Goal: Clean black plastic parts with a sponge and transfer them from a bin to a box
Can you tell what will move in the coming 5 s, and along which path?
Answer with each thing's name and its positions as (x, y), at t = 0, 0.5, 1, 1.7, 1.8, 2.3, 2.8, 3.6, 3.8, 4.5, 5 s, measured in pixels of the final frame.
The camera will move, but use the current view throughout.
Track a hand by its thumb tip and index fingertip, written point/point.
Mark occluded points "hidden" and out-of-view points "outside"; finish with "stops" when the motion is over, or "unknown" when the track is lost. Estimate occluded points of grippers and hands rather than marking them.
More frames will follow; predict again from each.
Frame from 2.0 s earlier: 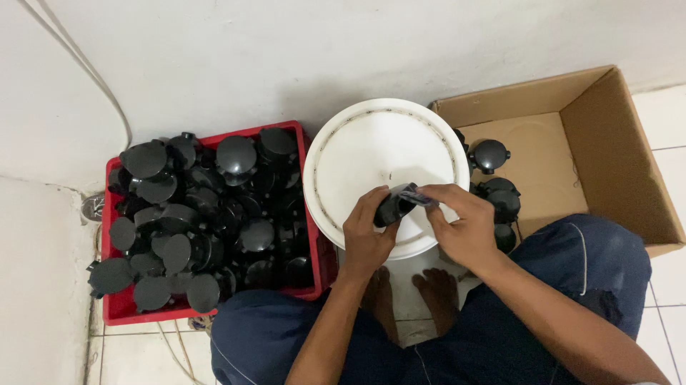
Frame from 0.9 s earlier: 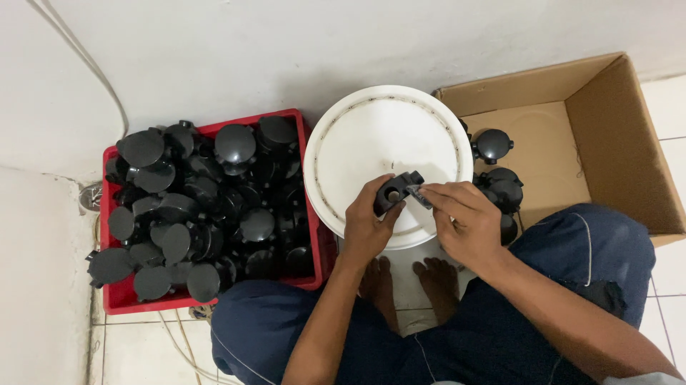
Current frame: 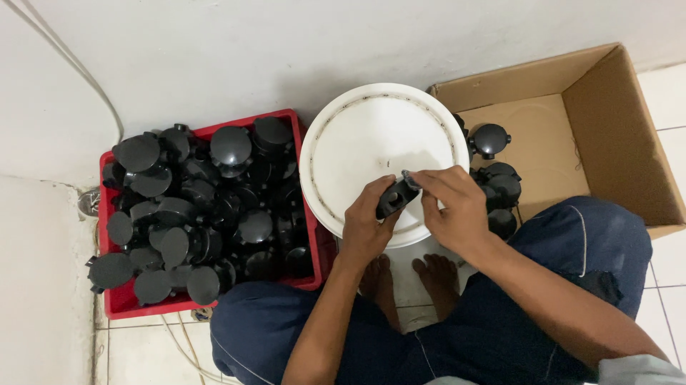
small grey-blue patterned sponge: (411, 180) (434, 192) (414, 182) (403, 175) (408, 185) (414, 189) (435, 186) (407, 207) (407, 207) (413, 210) (415, 209)
round black plastic part with nozzles: (396, 197) (391, 194) (394, 194) (388, 194) (384, 194) (379, 188) (389, 193) (389, 191) (388, 190) (379, 188) (388, 192)
left hand: (402, 205)/(394, 179) (398, 201)/(382, 178) (395, 201)/(384, 174) (396, 201)/(377, 186) (396, 201)/(377, 187) (390, 197)/(369, 182) (396, 200)/(376, 175) (396, 199)/(394, 172) (396, 199)/(394, 173) (381, 188)/(386, 175) (391, 198)/(398, 180)
right hand: (427, 186)/(411, 178) (451, 196)/(440, 182) (427, 188)/(414, 178) (418, 188)/(402, 177) (420, 193)/(404, 182) (425, 196)/(413, 184) (427, 188)/(422, 173) (416, 208)/(405, 206) (417, 208)/(405, 206) (411, 202)/(405, 201) (421, 206)/(409, 208)

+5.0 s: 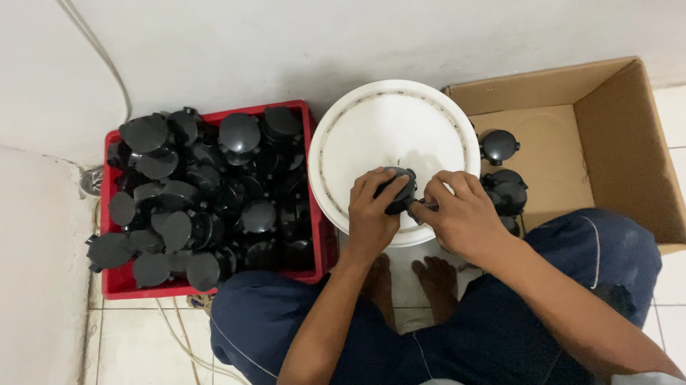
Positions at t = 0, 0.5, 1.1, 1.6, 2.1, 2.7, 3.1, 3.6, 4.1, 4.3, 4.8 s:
small grey-blue patterned sponge: (422, 207) (457, 174) (440, 191) (437, 206) (441, 200) (440, 186) (453, 199) (424, 174) (414, 180) (404, 167) (411, 179)
round black plastic part with nozzles: (396, 189) (400, 194) (398, 193) (397, 192) (394, 187) (397, 188) (409, 194) (403, 180) (394, 175) (392, 175) (391, 171)
left hand: (398, 196)/(407, 178) (413, 200)/(398, 175) (407, 199)/(407, 179) (401, 198)/(409, 190) (394, 194)/(391, 191) (399, 198)/(386, 175) (402, 203)/(403, 193) (405, 192)/(381, 158) (410, 202)/(375, 156) (405, 201)/(375, 155) (416, 199)/(380, 153)
right hand: (428, 205)/(416, 207) (453, 180)/(449, 170) (441, 193)/(426, 190) (432, 202)/(423, 205) (442, 198)/(438, 196) (446, 185)/(432, 179) (450, 194)/(435, 193) (440, 180)/(427, 166) (425, 189)/(412, 177) (415, 176)/(405, 157) (426, 184)/(414, 177)

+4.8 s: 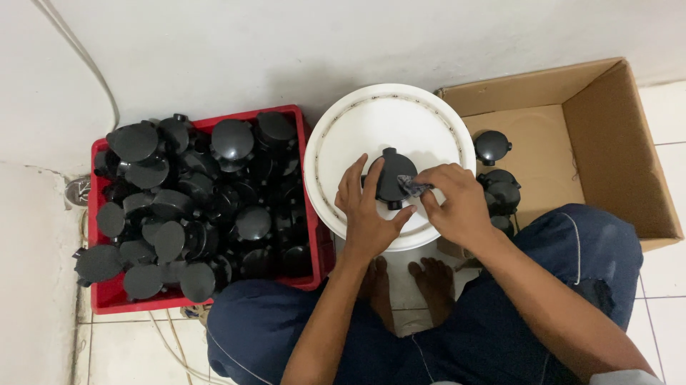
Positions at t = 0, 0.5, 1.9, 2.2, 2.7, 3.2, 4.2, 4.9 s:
small grey-blue patterned sponge: (413, 186) (413, 203) (413, 175) (416, 183) (414, 197) (414, 185) (395, 171) (413, 179)
left hand: (418, 206)/(382, 160) (407, 199)/(401, 183) (411, 204)/(373, 164) (415, 208)/(373, 164) (399, 204)/(371, 171) (406, 214)/(375, 165) (398, 217)/(367, 160) (408, 215)/(374, 162)
right hand: (427, 190)/(416, 184) (413, 198)/(415, 198) (430, 185)/(415, 176) (430, 195)/(416, 185) (429, 207)/(413, 202) (431, 191)/(415, 183) (411, 175)/(395, 165) (421, 180)/(424, 159)

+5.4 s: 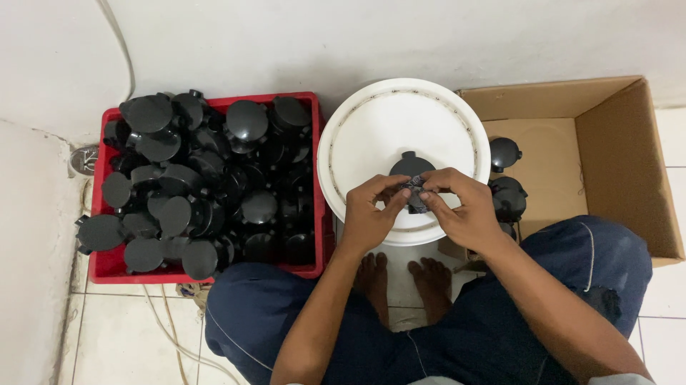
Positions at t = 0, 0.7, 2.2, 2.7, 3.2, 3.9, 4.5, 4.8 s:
small grey-blue patterned sponge: (416, 192) (420, 175) (414, 183) (410, 192) hidden hidden (404, 172) (416, 175)
left hand: (410, 192)/(410, 179) (421, 211)/(383, 152) (416, 211)/(374, 150) (413, 212)/(375, 149) (404, 204)/(374, 151) (412, 210)/(380, 154) (412, 212)/(381, 155) (406, 207)/(380, 154)
right hand: (422, 191)/(423, 185) (436, 180)/(423, 171) (435, 200)/(416, 185) (430, 208)/(412, 195) (405, 202)/(388, 195) (407, 196)/(391, 183) (419, 186)/(405, 167) (418, 213)/(399, 200)

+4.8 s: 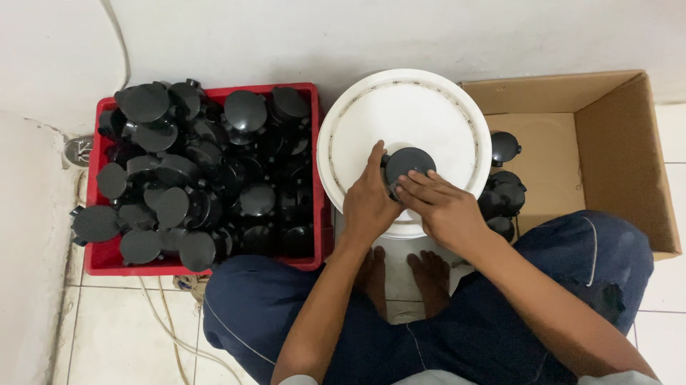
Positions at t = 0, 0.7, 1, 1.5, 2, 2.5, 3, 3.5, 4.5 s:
small grey-blue patterned sponge: (415, 166) (444, 174) (421, 159) (414, 171) (426, 149) (421, 157) stops
round black plastic part with nozzles: (408, 172) (406, 166) (409, 154) (400, 159) (405, 172) (438, 186) (542, 184) (498, 214) hidden
left hand: (405, 198)/(379, 144) (418, 194)/(397, 148) (393, 158)/(414, 149) (375, 160)/(407, 160) (372, 170)/(411, 174) (398, 164)/(444, 190) (532, 195)/(509, 185) (491, 213)/(474, 196) (313, 215)/(303, 193)
right hand: (417, 204)/(398, 191) (464, 186)/(444, 172) (439, 173)/(422, 160) (434, 187)/(417, 170) (446, 159)/(431, 145) (456, 195)/(458, 157) (563, 190)/(565, 187) (520, 207)/(526, 197) (383, 197)/(375, 181)

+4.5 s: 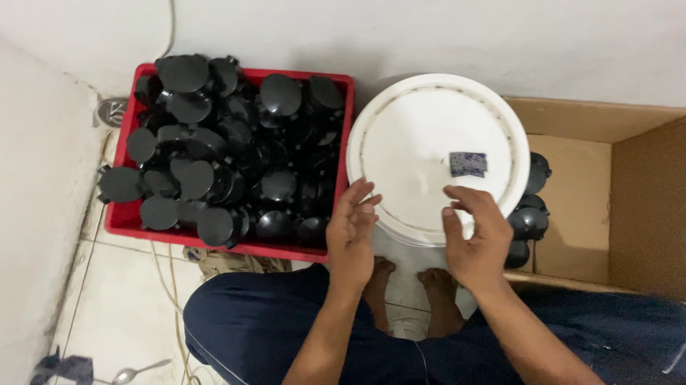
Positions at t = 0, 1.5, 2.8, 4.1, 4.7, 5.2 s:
small grey-blue patterned sponge: (467, 165) (467, 165) (489, 168) (464, 201) (460, 200) (477, 200)
round black plastic part with nozzles: (278, 185) (285, 171) (460, 181) (469, 183) (472, 185) (478, 187)
left hand: (369, 206)/(362, 179) (277, 186)/(250, 172) (458, 224)/(438, 148) (453, 218)/(446, 141) (454, 223)/(451, 141) (481, 201)/(480, 195)
right hand: (451, 207)/(448, 188) (296, 186)/(293, 151) (506, 178)/(497, 168) (483, 220)/(469, 204) (483, 219)/(465, 202) (496, 214)/(506, 197)

